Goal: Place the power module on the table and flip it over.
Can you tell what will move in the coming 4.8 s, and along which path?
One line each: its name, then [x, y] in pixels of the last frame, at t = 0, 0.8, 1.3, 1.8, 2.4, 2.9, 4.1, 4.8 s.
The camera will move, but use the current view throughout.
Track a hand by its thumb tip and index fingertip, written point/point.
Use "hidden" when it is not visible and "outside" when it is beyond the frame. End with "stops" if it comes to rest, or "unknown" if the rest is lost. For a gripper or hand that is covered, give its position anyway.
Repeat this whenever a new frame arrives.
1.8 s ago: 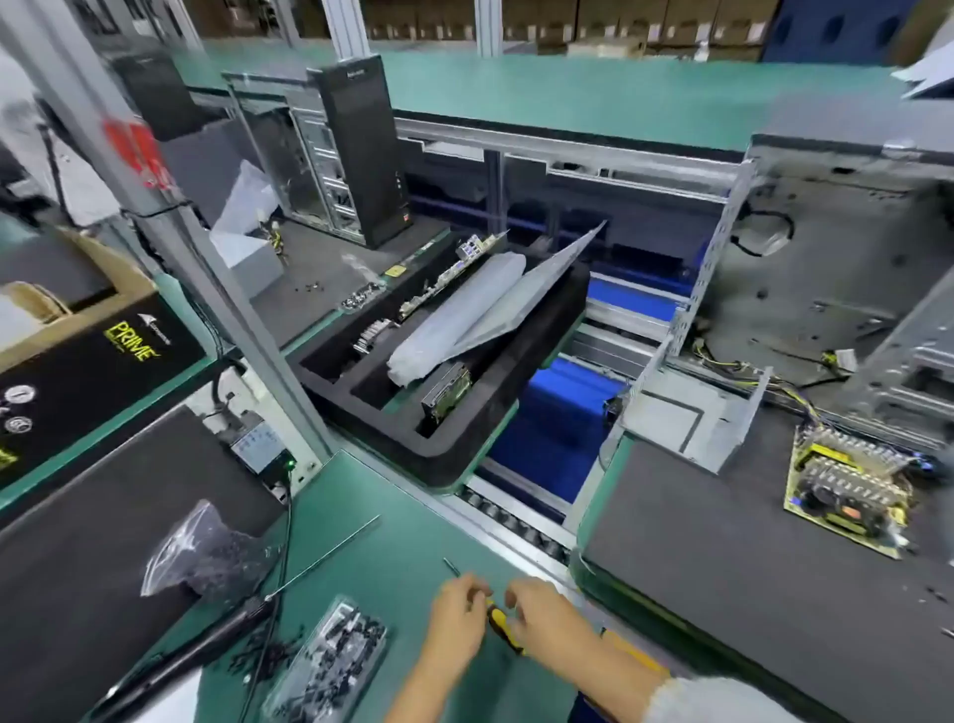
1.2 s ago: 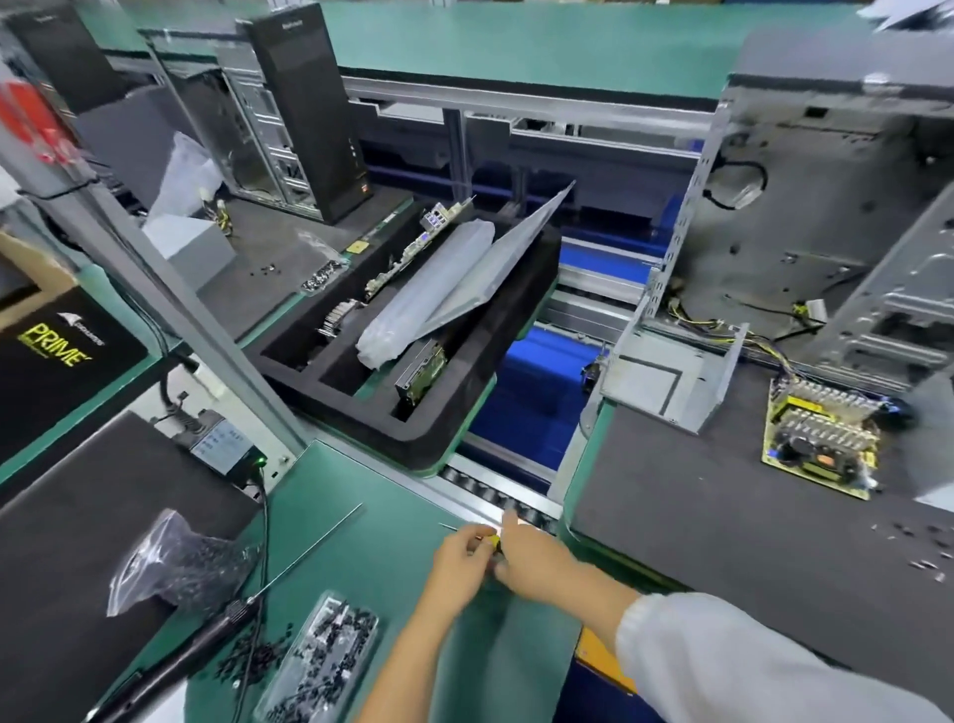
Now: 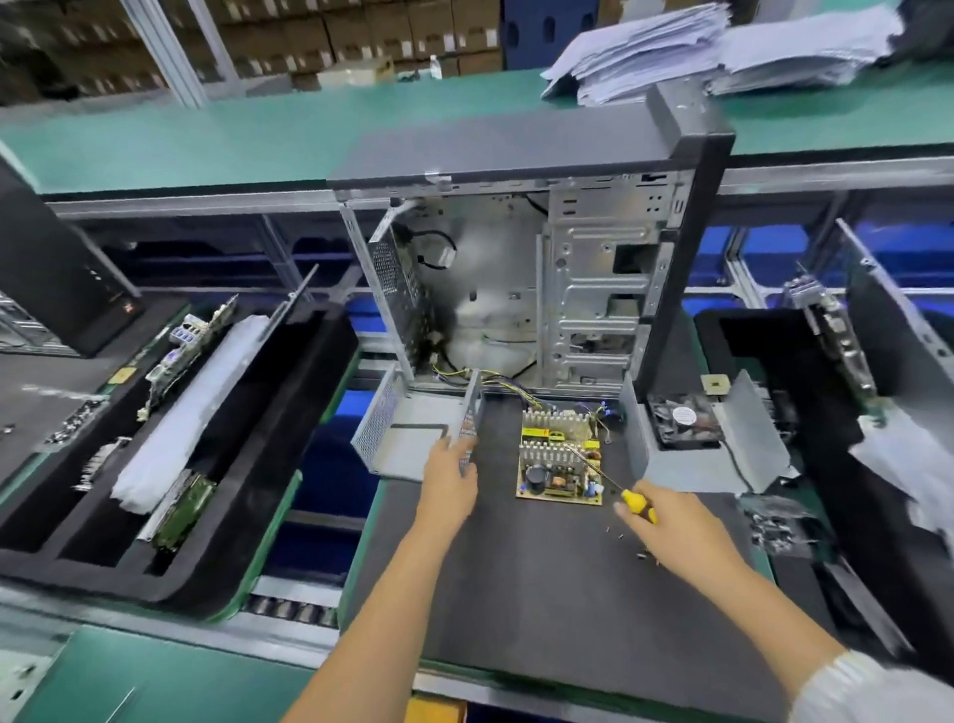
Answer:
yellow and black screwdriver: [630, 498] [563, 446] [576, 443] [587, 413] [518, 459] [496, 501] [558, 438] [532, 497]
grey metal power supply housing: [419, 428] [440, 438] [428, 480] [457, 499] [488, 531] [483, 542] [520, 527] [517, 545]
power module circuit board: [560, 456] [560, 456] [558, 454] [553, 427] [500, 473] [497, 482] [508, 509] [508, 530]
left hand: [466, 463]/[473, 436] [469, 480]/[501, 450] [376, 432]/[391, 416] [418, 438]/[432, 434] [463, 463]/[469, 460] [456, 477]/[469, 476] [483, 453]/[485, 469] [459, 518]/[454, 533]
right hand: [618, 500]/[641, 521] [553, 447]/[547, 426] [559, 445]/[560, 429] [559, 422]/[555, 393] [503, 455]/[520, 464] [490, 502]/[500, 495] [531, 445]/[549, 448] [515, 514]/[545, 512]

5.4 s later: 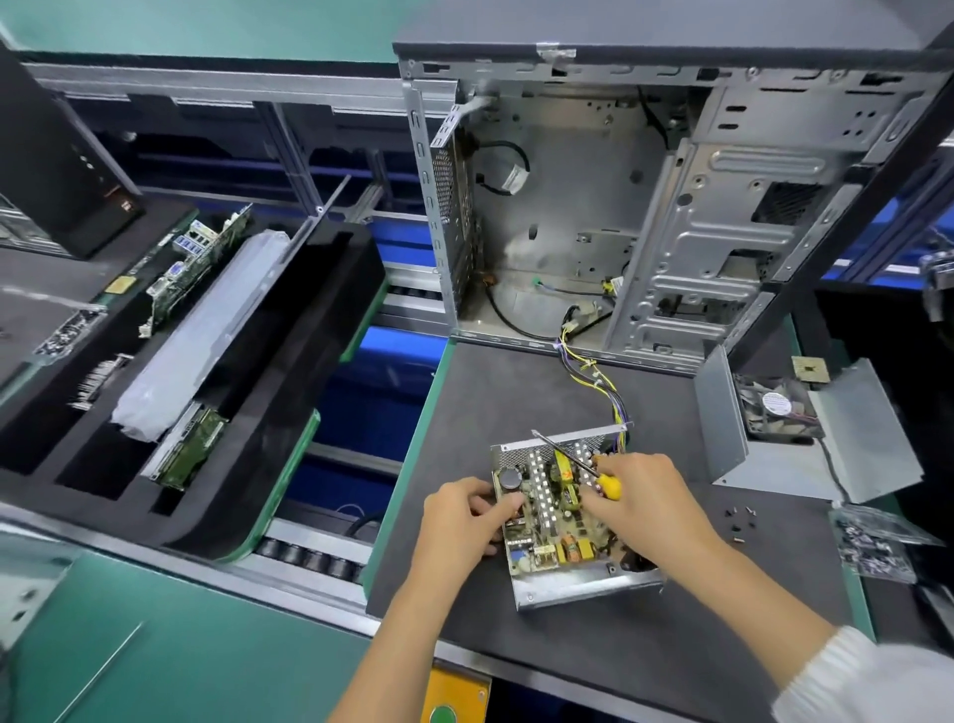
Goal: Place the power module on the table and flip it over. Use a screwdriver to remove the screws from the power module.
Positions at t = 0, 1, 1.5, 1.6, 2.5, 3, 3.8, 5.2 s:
yellow and black screwdriver: [604, 482] [658, 422] [650, 439] [650, 437] [757, 540] [749, 515] [563, 456] [577, 459]
small screw: hidden hidden hidden hidden [705, 522] [702, 518] [524, 474] [491, 468]
left hand: [519, 497]/[497, 491] [524, 502]/[493, 491] [522, 504]/[490, 492] [523, 504]/[490, 493] [519, 491]/[492, 486] [495, 461]/[475, 479] [511, 462]/[530, 465] [483, 471]/[498, 465]
right hand: [586, 480]/[603, 482] [620, 401]/[610, 403] [599, 407]/[604, 413] [598, 407]/[595, 418] [717, 557]/[728, 556] [710, 515]/[717, 523] [529, 474]/[515, 451] [560, 462]/[542, 452]

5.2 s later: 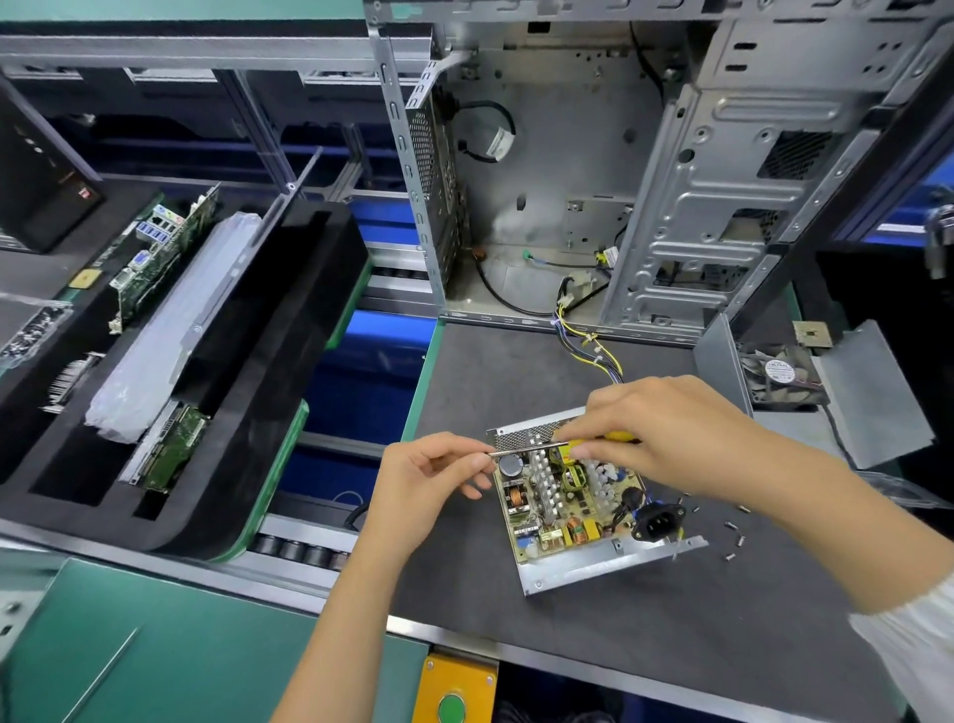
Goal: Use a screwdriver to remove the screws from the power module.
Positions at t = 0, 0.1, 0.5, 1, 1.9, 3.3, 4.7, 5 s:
yellow and black screwdriver: [581, 441] [580, 442] [573, 442] [575, 449] [581, 433] [515, 425] [518, 432] [518, 433]
small screw: [490, 455] [495, 458] [502, 480] [503, 487] [503, 464] [481, 454] hidden hidden
left hand: [481, 458]/[497, 451] [486, 463]/[501, 458] [496, 483]/[508, 475] [497, 490]/[509, 475] [498, 501]/[495, 473] [513, 509]/[503, 479] stops
right hand: [564, 446]/[543, 436] [564, 441]/[544, 431] [579, 450]/[569, 436] [580, 456]/[571, 442] [585, 441]/[579, 428] [510, 411]/[512, 413] [511, 421]/[515, 418] [512, 419]/[514, 420]

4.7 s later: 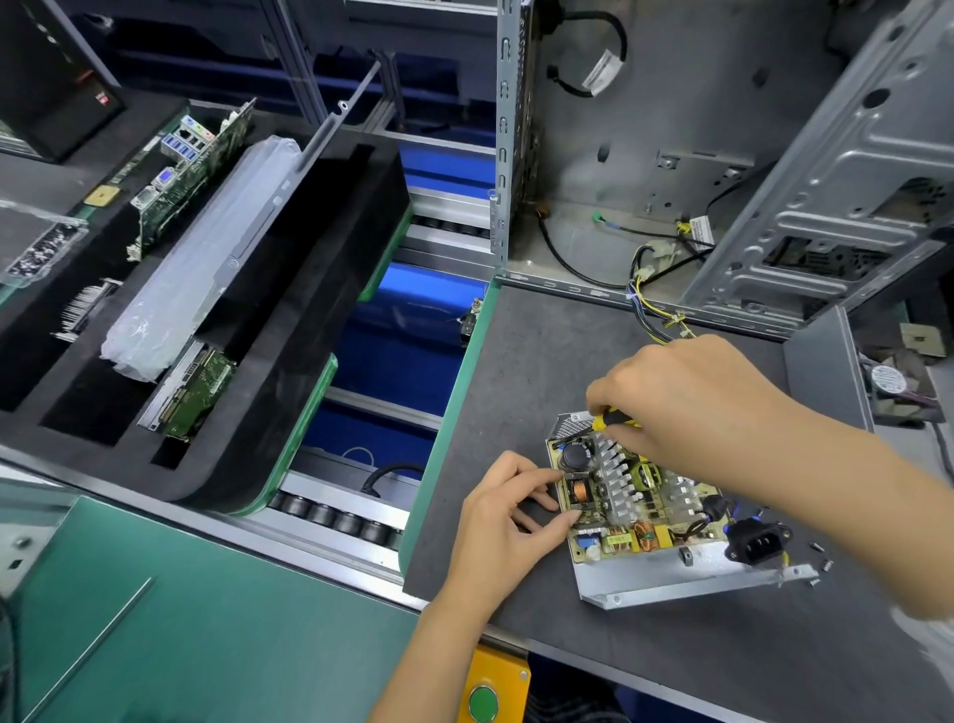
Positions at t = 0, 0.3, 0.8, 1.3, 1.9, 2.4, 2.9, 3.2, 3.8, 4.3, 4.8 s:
yellow and black screwdriver: [601, 422] [600, 423] [598, 422] [586, 419] [559, 430] [566, 433] [573, 437] [584, 434] [571, 424] [566, 398] [567, 397]
left hand: [573, 507]/[568, 473] [573, 507]/[568, 473] [575, 509]/[569, 472] [544, 450]/[550, 431] [541, 456]/[550, 448] [539, 455]/[549, 451] [544, 454]/[555, 443] [543, 458]/[552, 447] [540, 456]/[550, 447] [582, 419]/[572, 405] [578, 418]/[576, 406]
right hand: [595, 408]/[597, 405] [596, 407]/[595, 407] [600, 402]/[597, 407] [600, 397]/[611, 405] [585, 393]/[587, 409] [574, 401]/[582, 417] [606, 418]/[589, 408] [637, 409]/[617, 422] [603, 405]/[581, 391] [556, 410]/[546, 382] [561, 380]/[563, 364]

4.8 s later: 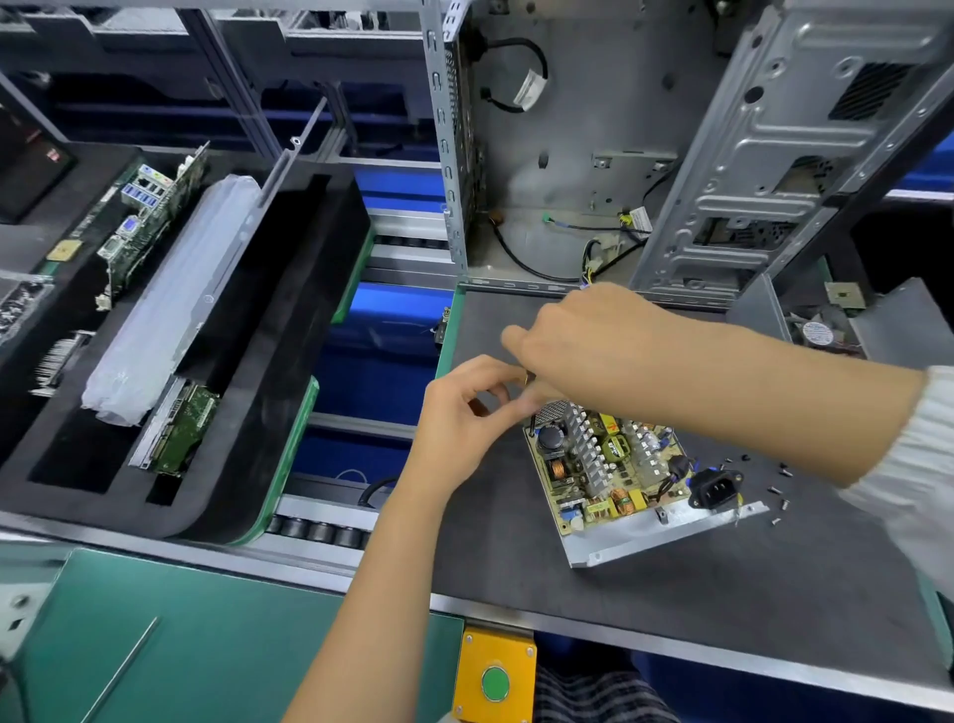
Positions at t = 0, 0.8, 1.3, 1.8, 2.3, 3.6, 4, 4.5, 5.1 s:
yellow and black screwdriver: [531, 382] [543, 414] [548, 408] [546, 399] [547, 397] [545, 401] [543, 401] [527, 429] [528, 410]
left hand: [545, 400]/[540, 389] [499, 403]/[502, 382] [519, 440]/[526, 433] [523, 436]/[528, 433] [521, 437]/[527, 436] [522, 436]/[528, 433] [523, 436]/[528, 435] [523, 437]/[525, 437] [540, 419]/[530, 395]
right hand: [523, 367]/[523, 352] [517, 390]/[558, 383] [583, 382]/[548, 372] [577, 377]/[556, 374] [559, 379]/[549, 365] [556, 385]/[546, 371] [556, 388]/[545, 370] [546, 387]/[520, 383] [523, 381]/[519, 375]

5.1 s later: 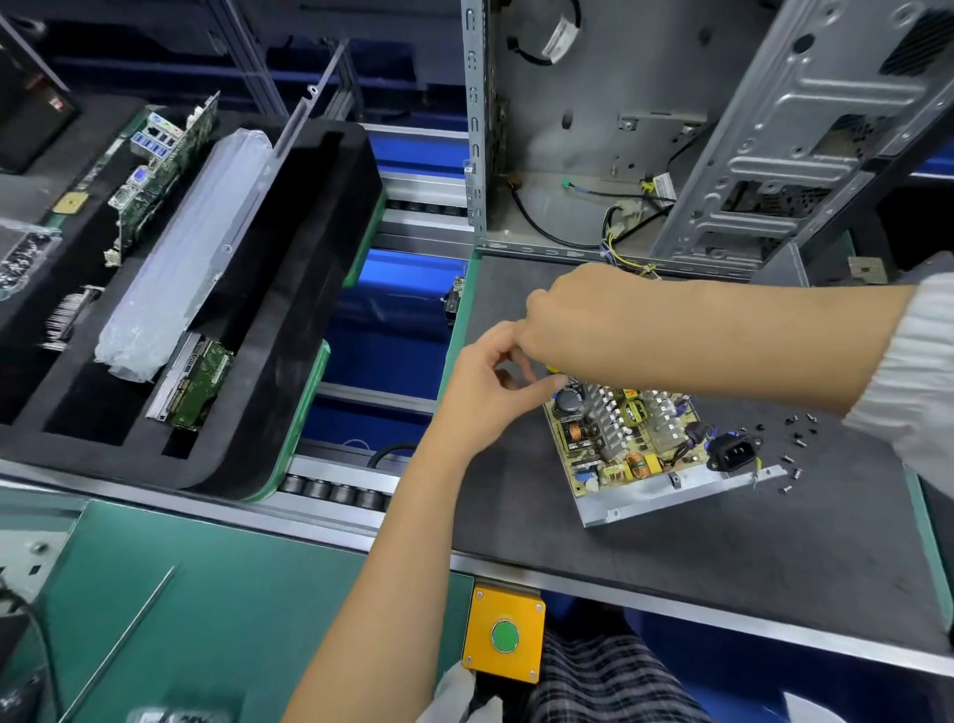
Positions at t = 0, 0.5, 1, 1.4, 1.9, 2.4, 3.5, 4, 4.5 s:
left hand: [561, 380]/[553, 355] [566, 375]/[572, 357] [574, 377]/[581, 356] [579, 381]/[580, 355] [554, 380]/[547, 353] [542, 404]/[547, 392] stops
right hand: [548, 340]/[541, 335] [568, 351]/[562, 347] [565, 345]/[535, 328] [570, 357]/[546, 334] [582, 348]/[558, 334] [593, 341]/[573, 340] [550, 330]/[560, 334] [542, 340]/[566, 337] [554, 342]/[571, 342]

